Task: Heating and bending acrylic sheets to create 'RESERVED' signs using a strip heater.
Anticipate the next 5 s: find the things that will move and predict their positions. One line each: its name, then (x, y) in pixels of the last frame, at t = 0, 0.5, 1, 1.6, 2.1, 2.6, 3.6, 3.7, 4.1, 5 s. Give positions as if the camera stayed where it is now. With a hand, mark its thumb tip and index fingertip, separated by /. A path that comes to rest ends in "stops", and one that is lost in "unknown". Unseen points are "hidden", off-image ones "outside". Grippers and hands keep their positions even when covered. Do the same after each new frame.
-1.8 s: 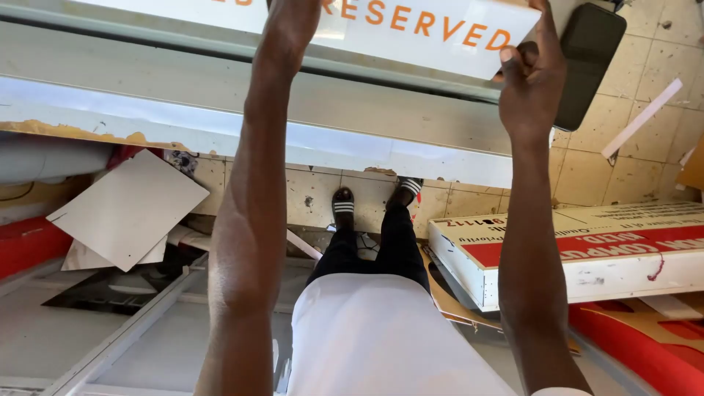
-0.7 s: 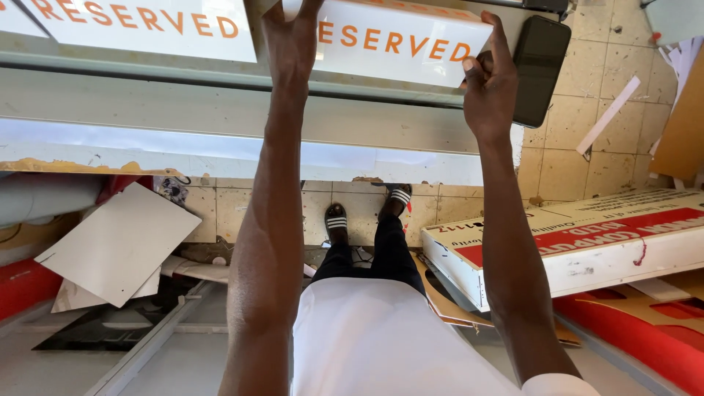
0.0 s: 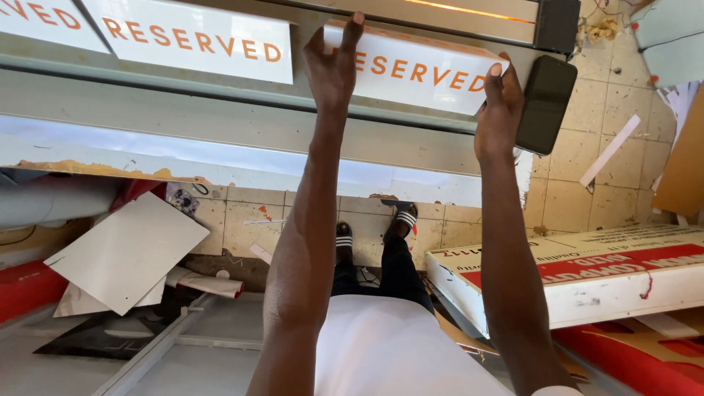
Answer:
white folded acrylic RESERVED sign: (416, 68) (415, 62) (407, 56) (410, 59) (404, 50) (405, 50) (405, 55) (405, 58) (407, 61) (428, 58)
left hand: (361, 15)/(343, 55) (354, 11)/(338, 57) (345, 10)/(340, 48) (340, 17)/(320, 61) (337, 10)/(322, 60) (339, 11)/(325, 61) (361, 9)/(328, 18) (356, 19)/(321, 19) (342, 30)/(317, 76) (361, 25)/(339, 46)
right hand: (497, 67)/(496, 52) (502, 52)/(494, 94) (504, 66)/(494, 87) (517, 77)/(524, 82) (501, 56)/(512, 73) (507, 56)/(513, 75) (492, 52)/(506, 53) (488, 55)/(499, 55) (498, 65)/(511, 52) (521, 80)/(544, 50)

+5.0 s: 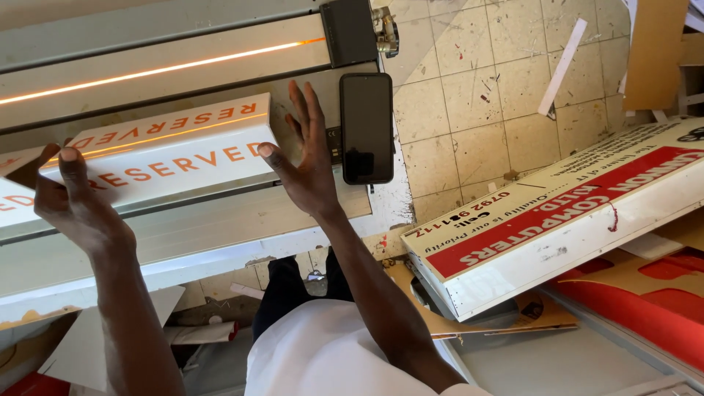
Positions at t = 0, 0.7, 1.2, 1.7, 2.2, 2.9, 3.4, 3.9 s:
left hand: (67, 146)/(83, 159) (64, 150)/(84, 158) (63, 147)/(80, 188) (52, 156)/(85, 188) (36, 157)/(73, 192) (37, 159)/(69, 178) (58, 155)/(69, 160) (57, 155)/(73, 167)
right hand: (266, 147)/(306, 83) (251, 132)/(274, 120) (267, 149)/(270, 126) (268, 140)/(261, 123) (263, 139)/(271, 92) (268, 130)/(273, 103) (293, 169)/(275, 121) (298, 166)/(276, 124)

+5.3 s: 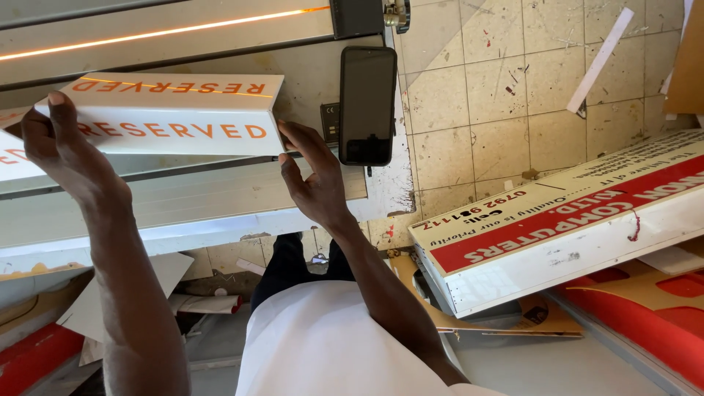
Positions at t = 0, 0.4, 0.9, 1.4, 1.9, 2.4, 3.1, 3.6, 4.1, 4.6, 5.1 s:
white folded acrylic RESERVED sign: (167, 113) (169, 115) (166, 118) (164, 117) (163, 116) (164, 114) (160, 116) (168, 115) (165, 116) (186, 108) (171, 117)
left hand: (55, 93)/(69, 134) (52, 95)/(52, 85) (52, 94)/(62, 126) (58, 92)/(74, 117) (69, 101)/(60, 139) (66, 93)/(57, 139) (65, 97)/(50, 144) (67, 83)/(93, 87) (83, 87)/(89, 105) (80, 91)/(127, 123) (46, 96)/(88, 145)
right hand: (283, 154)/(281, 123) (288, 148)/(283, 120) (260, 136)/(257, 121) (250, 103)/(274, 139) (251, 100)/(260, 133) (249, 93)/(267, 130) (249, 97)/(272, 131) (232, 86)/(284, 119) (230, 82)/(281, 114) (275, 79)/(281, 120) (276, 79)/(278, 116)

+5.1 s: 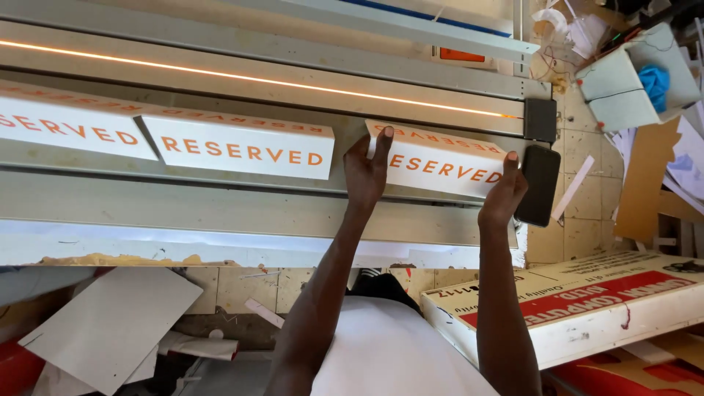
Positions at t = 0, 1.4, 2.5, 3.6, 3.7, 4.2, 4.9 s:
left hand: (390, 128)/(381, 165) (357, 192)/(366, 151) (378, 182)/(367, 150) (367, 180)/(348, 143) (365, 184)/(341, 146) (363, 191)/(344, 150) (384, 190)/(370, 155)
right hand: (512, 155)/(494, 177) (523, 140)/(508, 137) (519, 150)/(501, 164) (522, 173)/(505, 178) (523, 175)/(506, 184) (510, 184)/(513, 175) (518, 189)/(524, 173)

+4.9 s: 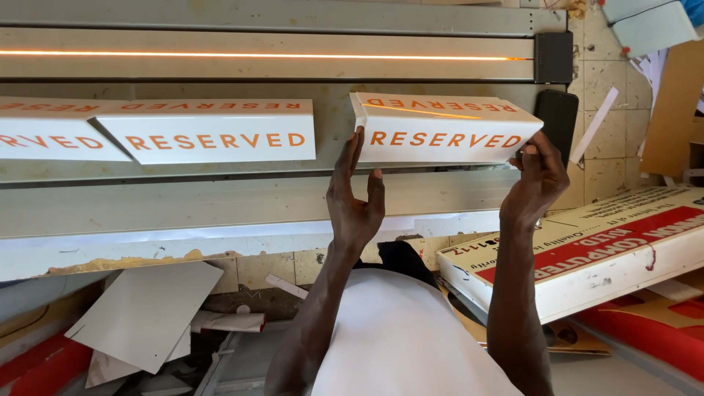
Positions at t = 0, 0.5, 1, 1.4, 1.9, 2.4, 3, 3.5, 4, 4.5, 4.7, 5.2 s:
left hand: (376, 170)/(354, 134) (371, 144)/(353, 117) (364, 116)/(351, 151) (360, 113)/(370, 127) (366, 107)/(381, 119) (365, 107)/(377, 117) (363, 110)/(370, 131) (368, 127)/(360, 118) (348, 165)/(345, 103) (362, 167)/(359, 106) (368, 168)/(359, 110) (369, 168)/(360, 112)
right hand: (529, 149)/(535, 130) (530, 129)/(533, 112) (528, 117)/(518, 135) (527, 119)/(530, 129) (521, 120)/(520, 122) (524, 119)/(522, 122) (526, 120)/(527, 129) (540, 117)/(505, 129) (480, 171)/(504, 98) (484, 166)/(504, 102) (486, 164)/(507, 102) (486, 162)/(497, 98)

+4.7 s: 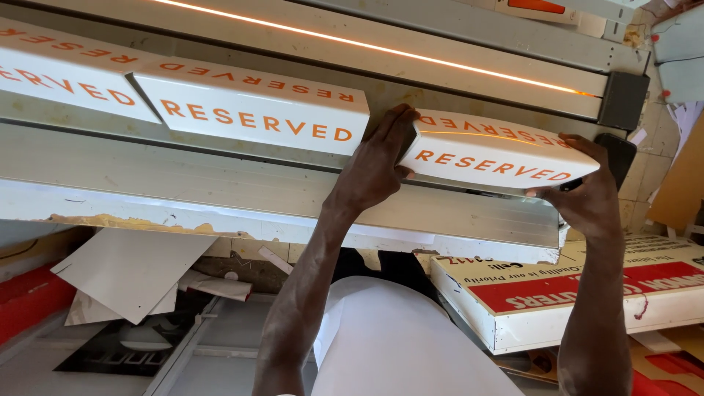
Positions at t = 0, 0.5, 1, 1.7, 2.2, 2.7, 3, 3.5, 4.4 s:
white folded acrylic RESERVED sign: (497, 148) (497, 148) (509, 150) (456, 227) (452, 212) stops
white folded acrylic RESERVED sign: hidden hidden hidden (491, 157) (487, 148) (482, 150) (474, 150) stops
left hand: (408, 176)/(415, 115) (409, 176)/(416, 117) (431, 168)/(418, 110) (405, 236)/(385, 188) (428, 189)/(420, 103) (442, 169)/(442, 101) (441, 177)/(461, 126) (445, 167)/(459, 137) (474, 142)/(463, 126)
right hand: (530, 197)/(570, 137) (531, 195)/(560, 131) (542, 201)/(581, 133) (501, 266)/(525, 210) (531, 199)/(583, 129) (532, 186)/(564, 138) (536, 190)/(564, 141) (486, 174)/(491, 124) (488, 176)/(491, 126)

